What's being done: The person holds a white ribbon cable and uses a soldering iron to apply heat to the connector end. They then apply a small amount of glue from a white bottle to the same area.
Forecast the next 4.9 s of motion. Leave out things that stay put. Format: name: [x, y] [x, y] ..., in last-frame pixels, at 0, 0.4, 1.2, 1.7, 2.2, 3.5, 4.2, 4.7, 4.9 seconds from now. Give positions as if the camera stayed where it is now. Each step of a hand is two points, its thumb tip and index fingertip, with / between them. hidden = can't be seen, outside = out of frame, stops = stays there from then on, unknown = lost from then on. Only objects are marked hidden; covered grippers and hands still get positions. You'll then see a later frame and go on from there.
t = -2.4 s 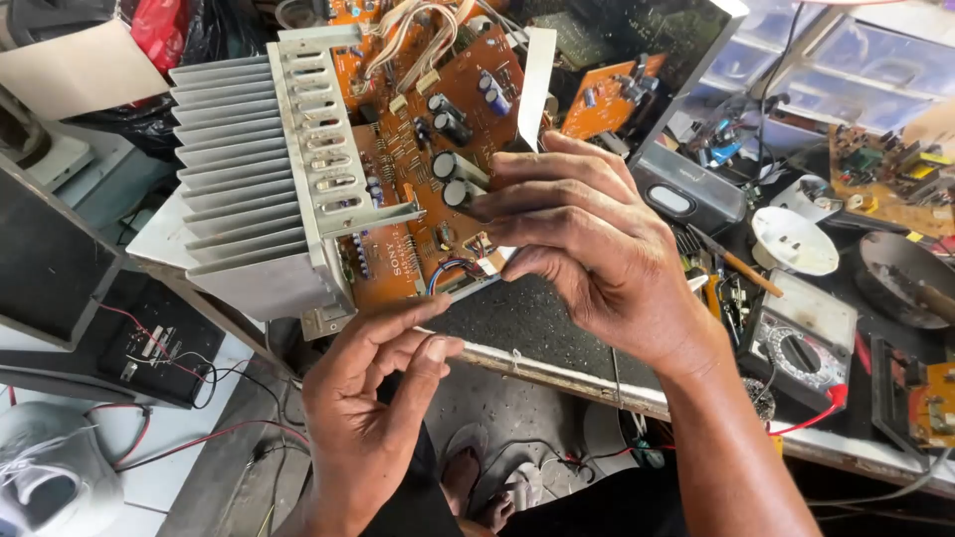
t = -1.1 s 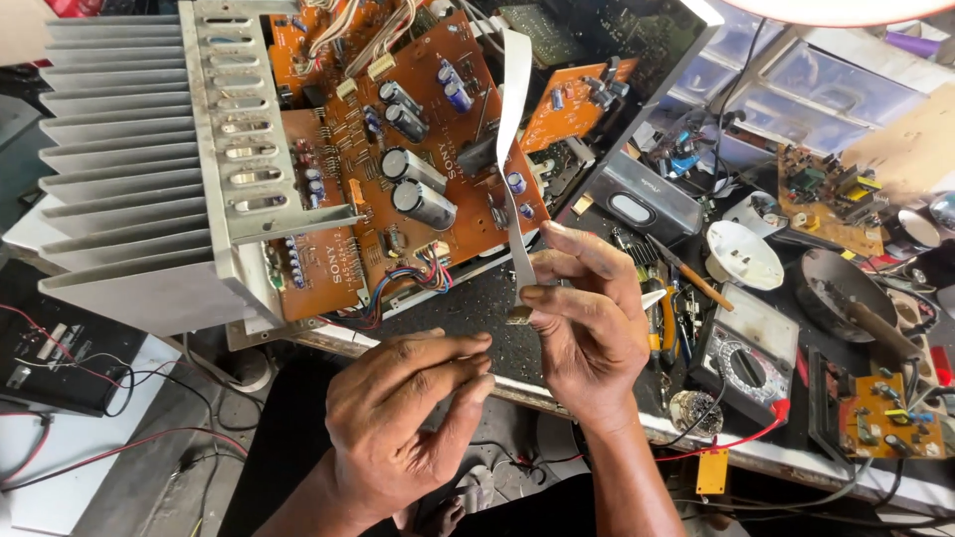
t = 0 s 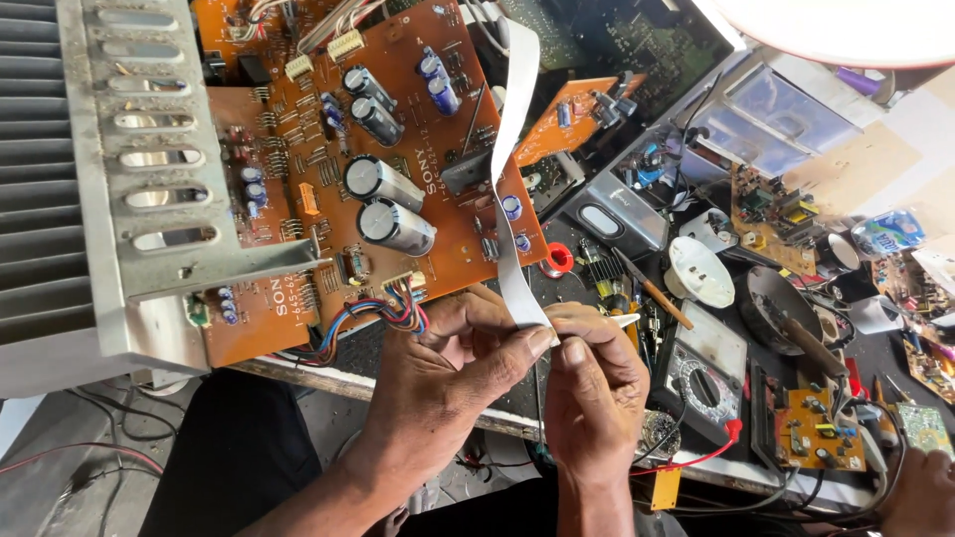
white flat ribbon cable: [498, 164] [500, 166] [499, 167] [507, 164] [498, 164] [521, 174] [553, 198] [535, 190] [543, 190]
left hand: [543, 341]/[526, 350] [540, 338]/[522, 346] [544, 338]/[530, 350] [549, 336]/[531, 349] [544, 338]/[520, 347] [541, 349]/[533, 354] [551, 340]/[547, 344] [551, 342]/[545, 350] [554, 344]/[548, 352]
right hand: [571, 352]/[554, 329] [561, 351]/[546, 337] [556, 354]/[552, 340] [554, 338]/[546, 334] [561, 347]/[544, 336] [540, 374]/[529, 385] [600, 371]/[608, 361] [567, 381]/[581, 367] [573, 385]/[574, 381]

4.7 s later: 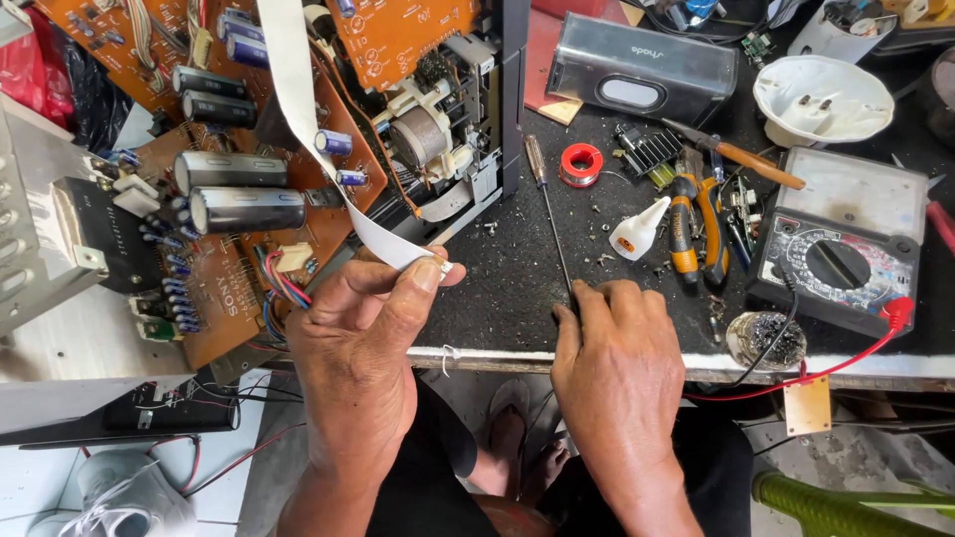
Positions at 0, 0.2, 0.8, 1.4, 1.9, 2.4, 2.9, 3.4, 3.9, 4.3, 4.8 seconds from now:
white flat ribbon cable: [298, 107] [297, 104] [276, 133] [183, 111] [79, 46] [165, 40] [156, 14] outside outside outside outside
long thin screwdriver with clear handle: [551, 218] [552, 220] [578, 243] [668, 433] [707, 500] outside [793, 530] [841, 451] [930, 389] [892, 312] [878, 338]
left hand: [428, 273]/[422, 285] [428, 274]/[421, 286] [398, 284]/[419, 275] [323, 287]/[343, 242] [206, 244]/[227, 213] [289, 215]/[308, 182] [301, 196]/[278, 185] [342, 162]/[285, 135] unknown
right hand: [562, 305]/[578, 283] [581, 307]/[583, 302] [614, 349]/[613, 321] [529, 489]/[535, 481] [536, 496]/[525, 479] [575, 494]/[663, 520] [550, 463]/[584, 412] [443, 182]/[539, 109] [432, 95]/outside [482, 28]/outside [541, 145]/[578, 112]

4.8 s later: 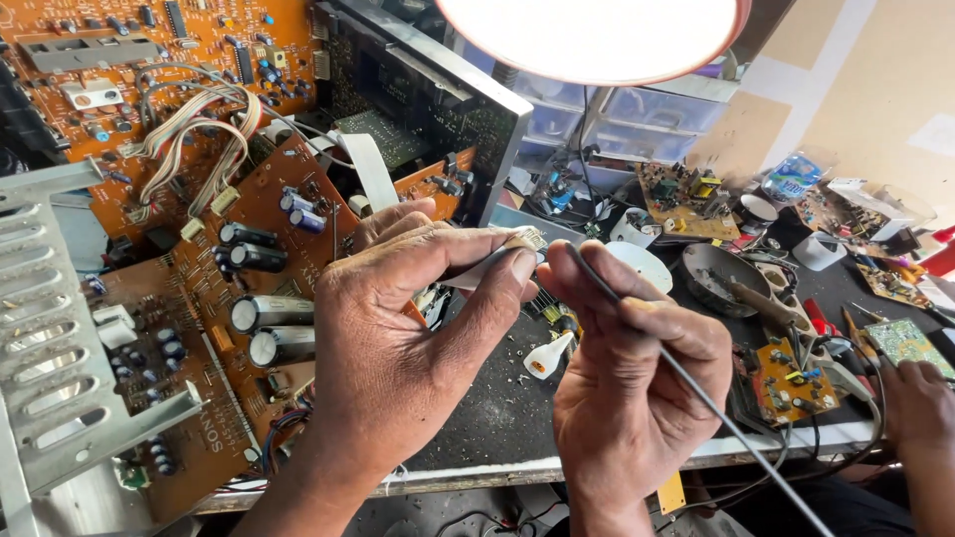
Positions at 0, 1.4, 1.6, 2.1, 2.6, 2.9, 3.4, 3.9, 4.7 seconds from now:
white flat ribbon cable: [380, 191] [407, 191] [409, 191] [410, 197] [405, 197] [404, 197] [408, 197] [415, 201] [421, 204]
long thin screwdriver with clear handle: [716, 410] [675, 420] [671, 423] [655, 433] [645, 420] [668, 410] [689, 414] [690, 412] [676, 422]
left hand: [521, 256]/[530, 242] [535, 283]/[534, 268] [536, 284]/[537, 267] [530, 285]/[536, 271] [532, 283]/[530, 254] [535, 283]/[536, 258] [547, 289]/[548, 258] [547, 291]/[548, 263] [543, 287]/[548, 272]
right hand: [630, 327]/[627, 311] [573, 319]/[597, 324] [571, 322]/[595, 327] [562, 326]/[584, 333] [580, 332]/[597, 330] [611, 347]/[630, 341] [598, 339]/[626, 343] [589, 329]/[615, 336] [579, 329]/[607, 339]

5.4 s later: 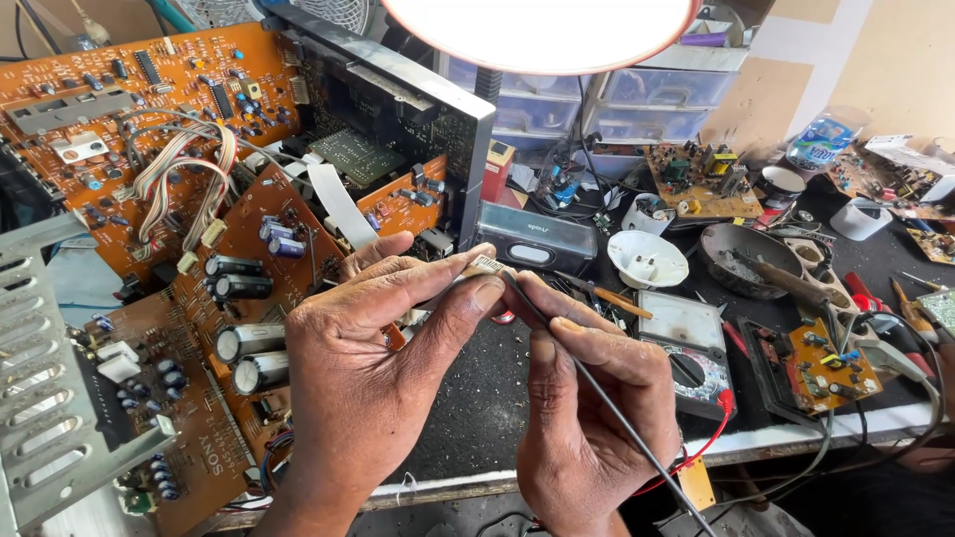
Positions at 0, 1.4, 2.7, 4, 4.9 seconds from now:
long thin screwdriver with clear handle: [624, 421] [615, 425] [610, 424] [589, 416] [558, 414]
left hand: [488, 289]/[484, 256] [491, 294]/[492, 276] [485, 293]/[483, 267] [460, 276]/[483, 249] [459, 272]/[481, 245]
right hand: [546, 341]/[563, 337] [529, 336]/[545, 340] [526, 335]/[543, 334] [533, 348]/[544, 331] [493, 325]/[511, 314]

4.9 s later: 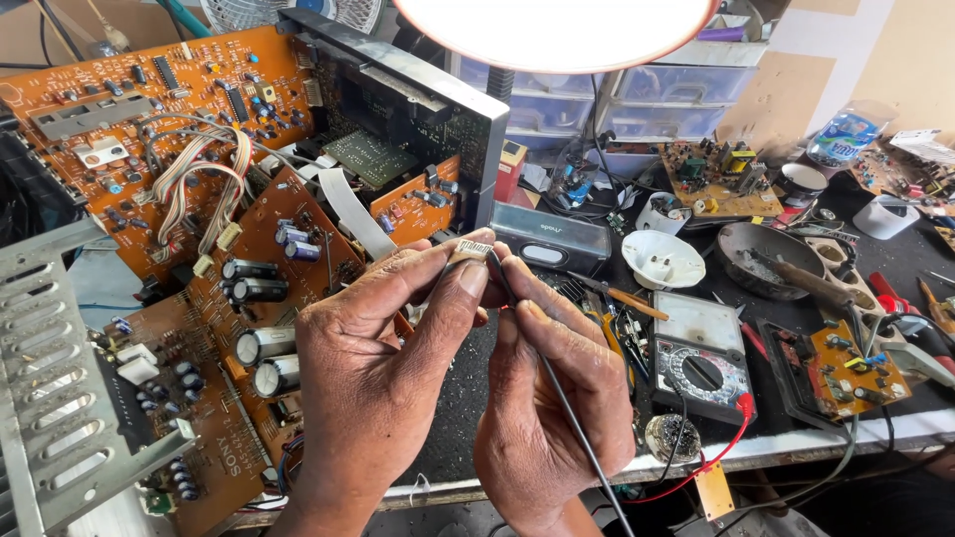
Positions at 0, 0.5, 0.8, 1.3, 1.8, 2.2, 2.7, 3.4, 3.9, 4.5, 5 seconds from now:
white flat ribbon cable: [363, 227] [363, 228] [365, 228] [359, 228] [363, 229] [364, 230] [363, 229] [369, 229] [316, 219] [313, 226] [317, 231]
long thin screwdriver with clear handle: [573, 418] [566, 420] [568, 418] [583, 417] [580, 414] [584, 417] [585, 420] [601, 415] [532, 479] [513, 468] [577, 404]
left hand: [472, 272]/[494, 245] [476, 281]/[493, 256] [482, 286]/[492, 266] [480, 282]/[498, 231] [483, 287]/[498, 233] [486, 288]/[505, 246] [484, 283]/[504, 237] [494, 291]/[508, 254] [478, 262]/[484, 239] [455, 257]/[474, 230] [466, 260]/[476, 235]
right hand: [506, 326]/[525, 315] [500, 320]/[513, 318] [504, 313]/[520, 312] [516, 335]/[525, 319] [510, 327]/[518, 316] [506, 321]/[523, 317] [516, 332]/[531, 323] [517, 316]/[528, 311] [461, 382]/[457, 367] [456, 379]/[448, 364] [535, 327]/[551, 304]

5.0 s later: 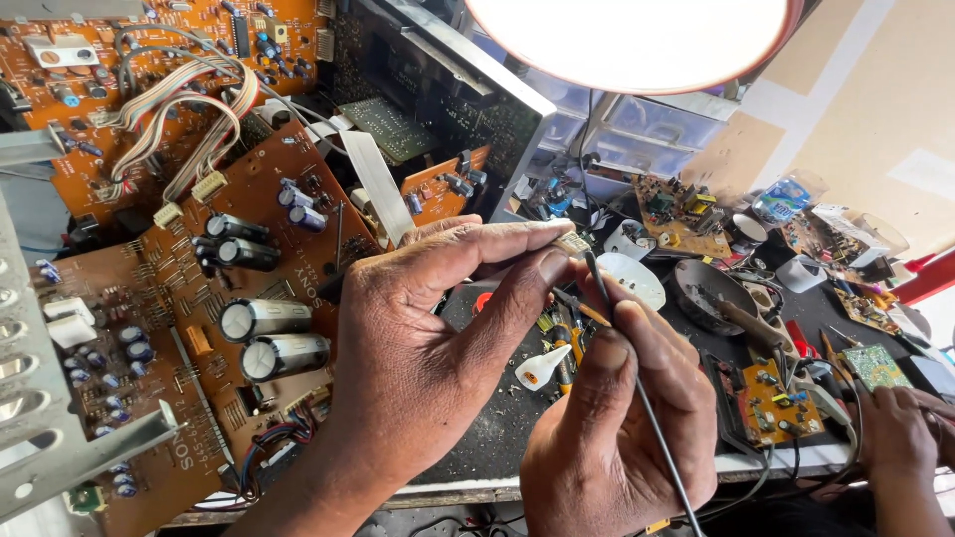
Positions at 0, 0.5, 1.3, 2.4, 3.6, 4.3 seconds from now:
white flat ribbon cable: [389, 201] [392, 200] [404, 205] stops
long thin screwdriver with clear handle: [657, 430] [644, 414] [654, 414] [640, 411] [635, 419] [678, 418]
left hand: [561, 262]/[570, 237] [559, 263]/[572, 247] [570, 266]/[579, 241] [572, 279]/[582, 260] [574, 269]/[580, 258] [573, 274]/[569, 258]
right hand: [613, 343]/[630, 320] [608, 332]/[609, 303] [609, 331]/[605, 301] [602, 319]/[613, 295] [594, 326]/[603, 309] [625, 290]/[652, 257]

